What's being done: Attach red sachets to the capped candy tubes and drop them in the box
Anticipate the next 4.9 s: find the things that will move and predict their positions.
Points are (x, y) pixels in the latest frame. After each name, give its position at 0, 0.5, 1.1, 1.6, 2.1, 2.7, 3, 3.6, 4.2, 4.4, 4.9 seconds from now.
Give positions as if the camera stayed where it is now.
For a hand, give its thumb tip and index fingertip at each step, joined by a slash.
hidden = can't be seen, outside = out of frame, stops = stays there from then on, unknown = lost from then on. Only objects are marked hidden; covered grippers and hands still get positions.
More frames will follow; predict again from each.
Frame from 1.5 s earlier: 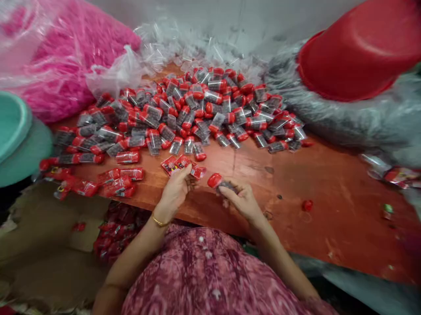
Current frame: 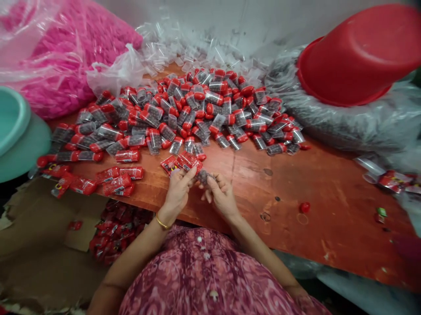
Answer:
red-capped candy tube: (201, 175) (198, 175) (195, 173) (207, 179) (205, 185) (193, 209) (107, 204) hidden hidden hidden hidden
red printed sachet: (191, 164) (187, 165) (185, 166) (205, 178) (203, 185) (191, 209) (104, 205) hidden hidden hidden hidden
red-capped candy tube: (199, 151) (199, 151) (199, 151) (199, 151) (199, 151) (199, 151) (199, 155) (200, 171) (206, 167) stops
red printed sachet: hidden hidden hidden hidden hidden hidden hidden (184, 164) (188, 163) (188, 162) (193, 161)
bunch of red-wrapped candy tubes: (109, 179) (109, 179) (109, 179) (109, 179) (109, 179) (109, 179) (109, 179) (98, 181) hidden hidden hidden
left hand: (201, 168)/(198, 171) (198, 167)/(198, 171) (196, 169)/(198, 174) (205, 184)/(206, 172) (204, 189)/(208, 181) (187, 205)/(194, 198) (99, 211)/(101, 192) (129, 179)/(129, 167) (190, 167)/(189, 163) (189, 164)/(190, 163) (190, 165)/(191, 156)
right hand: (208, 177)/(206, 179) (202, 179)/(201, 180) (199, 179)/(197, 178) (206, 184)/(202, 172) (208, 185)/(204, 187) (210, 166)/(202, 165) (205, 158)/(195, 151) (203, 172)/(198, 166) (210, 171)/(206, 167) (209, 170)/(206, 163) (195, 165)/(194, 169)

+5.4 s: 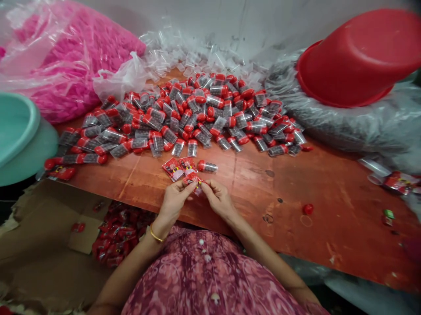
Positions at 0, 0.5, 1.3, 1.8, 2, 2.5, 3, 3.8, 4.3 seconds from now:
red-capped candy tube: (208, 166) (213, 170) (209, 189) (209, 185) (206, 183) (201, 180) (199, 177) (193, 174) hidden
red printed sachet: (193, 179) (187, 174) (194, 178) (195, 174) (193, 174) (190, 169) (190, 170) (188, 169) hidden
left hand: (201, 183)/(197, 183) (183, 167)/(183, 172) (196, 175)/(194, 180) (206, 180)/(199, 174) (208, 180)/(202, 178) (203, 175)/(198, 174) (208, 173)/(205, 173) (200, 177)/(201, 175) unknown
right hand: (202, 184)/(201, 192) (214, 171)/(210, 173) (214, 185)/(211, 194) (215, 181)/(209, 188) (212, 180)/(207, 185) (208, 183)/(207, 186) (205, 183)/(203, 185) (197, 183)/(203, 189) (221, 137)/(212, 130)

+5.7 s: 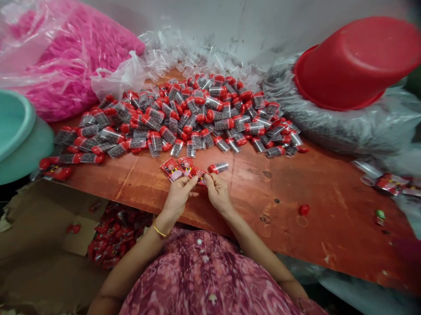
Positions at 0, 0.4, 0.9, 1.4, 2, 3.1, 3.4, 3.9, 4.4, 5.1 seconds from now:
red-capped candy tube: (218, 167) (217, 167) (218, 173) (211, 192) (205, 183) (194, 179) (193, 177) (190, 175) hidden hidden
red printed sachet: (197, 175) (192, 178) (191, 173) (196, 178) (193, 169) (185, 170) (184, 167) (187, 168) hidden hidden
red-capped candy tube: (221, 144) (221, 144) (221, 144) (221, 144) (221, 144) (221, 144) (221, 144) (221, 144) (218, 149) (214, 168)
left hand: (201, 176)/(200, 180) (193, 171)/(190, 176) (189, 166)/(187, 171) (195, 171)/(193, 177) (205, 176)/(198, 175) (200, 176)/(202, 174) (192, 171)/(197, 175) (190, 175)/(193, 180) unknown
right hand: (205, 176)/(208, 187) (215, 172)/(212, 165) (219, 178)/(219, 175) (216, 188)/(227, 202) (211, 180)/(212, 192) (198, 183)/(194, 185) (199, 181)/(195, 182) (193, 182)/(194, 185) (218, 156)/(216, 148) (204, 175)/(201, 170)

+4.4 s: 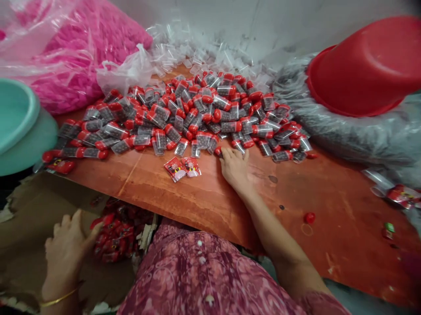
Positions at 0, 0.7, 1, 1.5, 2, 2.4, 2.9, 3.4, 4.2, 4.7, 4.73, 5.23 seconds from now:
red-capped candy tube: (223, 150) (219, 170) (221, 172) (221, 172) (220, 173) (222, 184) (214, 190) (212, 189) (208, 181) (201, 180) stops
red printed sachet: (191, 166) (192, 165) (201, 163) (197, 175) (193, 172) (195, 172) (196, 176) (197, 172) (192, 170) (185, 168) stops
right hand: (223, 158)/(221, 148) (208, 177)/(204, 171) (205, 168)/(203, 177) (206, 179)/(203, 189) (217, 177)/(223, 168) (229, 181)/(217, 181) (217, 199)/(216, 182) (213, 196)/(213, 180) (207, 187)/(208, 172) (208, 186)/(209, 187) stops

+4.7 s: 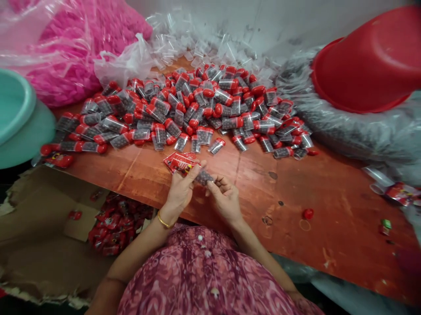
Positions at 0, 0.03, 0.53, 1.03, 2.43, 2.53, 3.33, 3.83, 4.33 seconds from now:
red-capped candy tube: (216, 145) (216, 145) (216, 145) (216, 145) (215, 147) (217, 159) (226, 169) stops
red printed sachet: hidden hidden hidden hidden (190, 162) (190, 162) (188, 162) (194, 160) (197, 171)
left hand: (204, 167)/(199, 163) (203, 167)/(200, 164) (205, 165)/(205, 166) (212, 173)/(211, 173) (103, 214)/(94, 214) (107, 208)/(102, 201) (176, 174)/(176, 165) (194, 162)/(195, 170) (202, 173)/(199, 174)
right hand: (207, 182)/(209, 183) (207, 182)/(208, 183) (206, 184)/(207, 185) (207, 179)/(204, 180) (212, 153)/(209, 145) (214, 162)/(209, 156) (195, 165)/(190, 161) (197, 170)/(195, 163) (201, 176)/(197, 184)

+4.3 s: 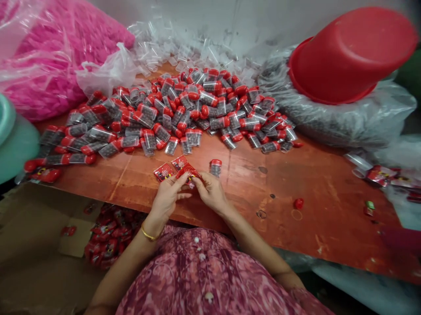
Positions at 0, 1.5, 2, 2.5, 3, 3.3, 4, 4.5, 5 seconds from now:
red-capped candy tube: (215, 168) (207, 186) (206, 191) (210, 193) (210, 193) (208, 197) (213, 167) (214, 189) (215, 186)
red printed sachet: (188, 173) (189, 173) (188, 174) (191, 175) (189, 178) (190, 180) (197, 176) stops
left hand: (192, 175)/(191, 176) (194, 173)/(191, 172) (191, 170)/(190, 177) (193, 170)/(191, 176) (191, 171)/(189, 177) (190, 169)/(190, 178) (201, 178)/(197, 184) (197, 171)/(196, 178) (202, 181)/(202, 182)
right hand: (192, 178)/(190, 186) (206, 192)/(205, 192) (204, 199)/(204, 198) (207, 202)/(207, 200) (208, 201)/(207, 199) (207, 205)/(205, 202) (206, 171)/(212, 171) (211, 192)/(209, 194) (211, 188)/(211, 192)

